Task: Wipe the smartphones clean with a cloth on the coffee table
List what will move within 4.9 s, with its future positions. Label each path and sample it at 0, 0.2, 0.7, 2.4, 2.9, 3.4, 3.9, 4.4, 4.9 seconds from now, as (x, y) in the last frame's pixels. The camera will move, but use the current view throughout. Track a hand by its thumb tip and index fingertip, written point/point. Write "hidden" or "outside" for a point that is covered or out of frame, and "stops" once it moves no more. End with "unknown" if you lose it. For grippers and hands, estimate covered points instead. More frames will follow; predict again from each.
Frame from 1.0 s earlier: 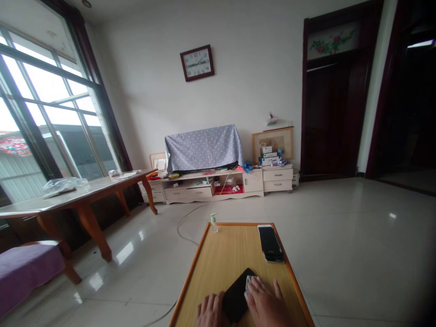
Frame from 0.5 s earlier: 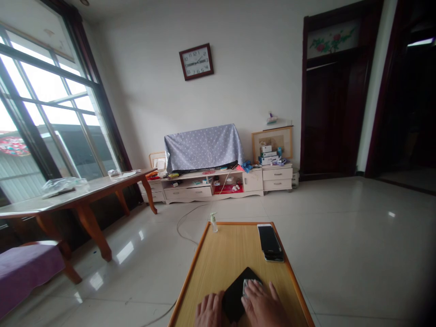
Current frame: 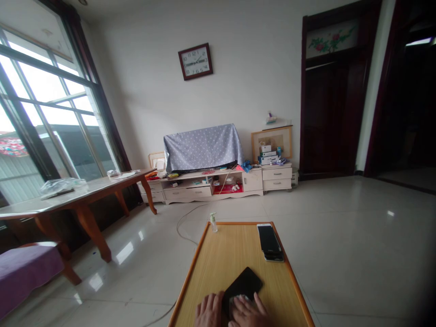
small white-grey cloth: (236, 301) (248, 284) (243, 291) (241, 293) (237, 298) (233, 303) (235, 305) (246, 293) (250, 286)
left hand: (227, 320)/(223, 294) outside/(223, 294) (230, 326)/(224, 295) outside/(224, 296) (229, 325)/(224, 297) (228, 325)/(224, 297) (230, 326)/(224, 297) stops
right hand: (230, 325)/(227, 307) (242, 300)/(241, 287) (240, 310)/(235, 295) (239, 306)/(235, 294) (235, 314)/(230, 305) outside/(225, 315) outside/(229, 311) (242, 313)/(240, 294) (247, 300)/(245, 286)

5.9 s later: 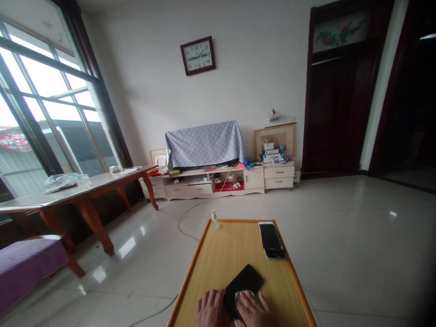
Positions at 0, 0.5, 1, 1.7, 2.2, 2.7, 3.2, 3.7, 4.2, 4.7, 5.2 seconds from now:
small white-grey cloth: (239, 296) (242, 293) (246, 288) (244, 291) (249, 286) (249, 284) (243, 287) (240, 287) (236, 288) stops
right hand: (238, 322)/(233, 304) (242, 316)/(237, 296) (245, 308)/(241, 290) (249, 316)/(239, 295) (255, 310)/(244, 288) (253, 304)/(244, 286) (245, 305)/(237, 290) (241, 306)/(234, 291) (238, 308)/(231, 292) (236, 310)/(229, 292) (237, 306)/(232, 287)

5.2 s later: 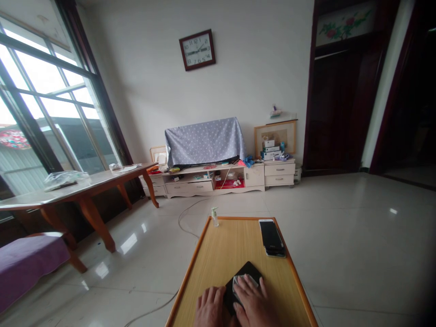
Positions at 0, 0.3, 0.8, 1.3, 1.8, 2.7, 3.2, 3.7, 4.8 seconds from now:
small white-grey cloth: (236, 282) (248, 271) (241, 274) (241, 273) (245, 269) (232, 281) (229, 282) (229, 287) (236, 293)
left hand: (233, 318)/(226, 291) (231, 322)/(225, 290) (233, 321)/(226, 290) (233, 322)/(227, 290) (232, 321)/(227, 290) (232, 319)/(228, 291) (230, 315)/(228, 290) (228, 315)/(222, 282) (231, 316)/(223, 284)
right hand: (236, 304)/(231, 286) (247, 282)/(244, 271) (240, 289)/(236, 275) (241, 286)/(237, 274) (244, 281)/(240, 270) (233, 294)/(228, 280) (230, 303)/(224, 283) (230, 301)/(222, 294) (234, 307)/(229, 312)

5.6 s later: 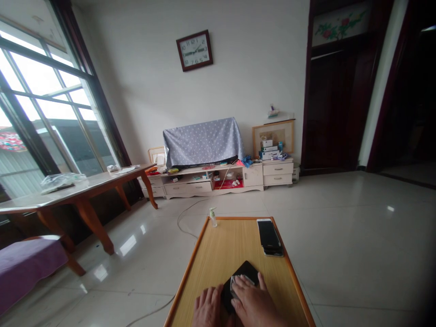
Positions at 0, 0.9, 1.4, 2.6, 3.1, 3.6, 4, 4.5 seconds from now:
right hand: (234, 302)/(228, 284) (239, 300)/(233, 290) (239, 301)/(233, 290) (243, 302)/(236, 281) (244, 302)/(237, 281) (245, 297)/(238, 284) stops

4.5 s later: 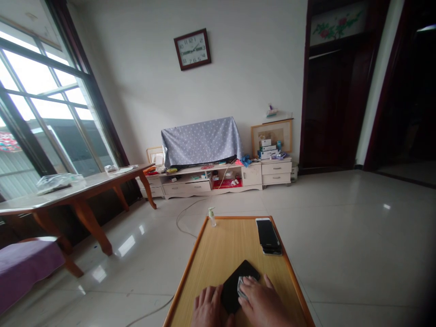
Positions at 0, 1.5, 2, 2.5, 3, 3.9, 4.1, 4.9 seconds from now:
small white-grey cloth: (241, 285) (241, 286) (235, 288) (225, 300) (235, 296) outside outside (222, 326)
left hand: (228, 321)/(222, 287) (230, 318)/(224, 287) (230, 316)/(225, 289) (225, 321)/(223, 293) outside/(218, 297) outside/(197, 321) outside/(192, 322) outside/(192, 320)
right hand: (243, 299)/(237, 285) (242, 300)/(237, 285) (234, 305)/(229, 288) (224, 316)/(216, 302) (233, 313)/(232, 292) outside outside outside/(221, 320)

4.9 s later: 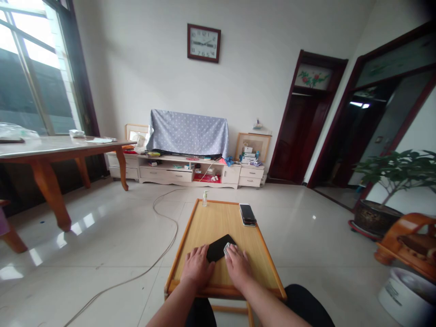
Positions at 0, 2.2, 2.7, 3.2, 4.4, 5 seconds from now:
small white-grey cloth: (228, 249) hidden (211, 246) (210, 245) (219, 234) (221, 234)

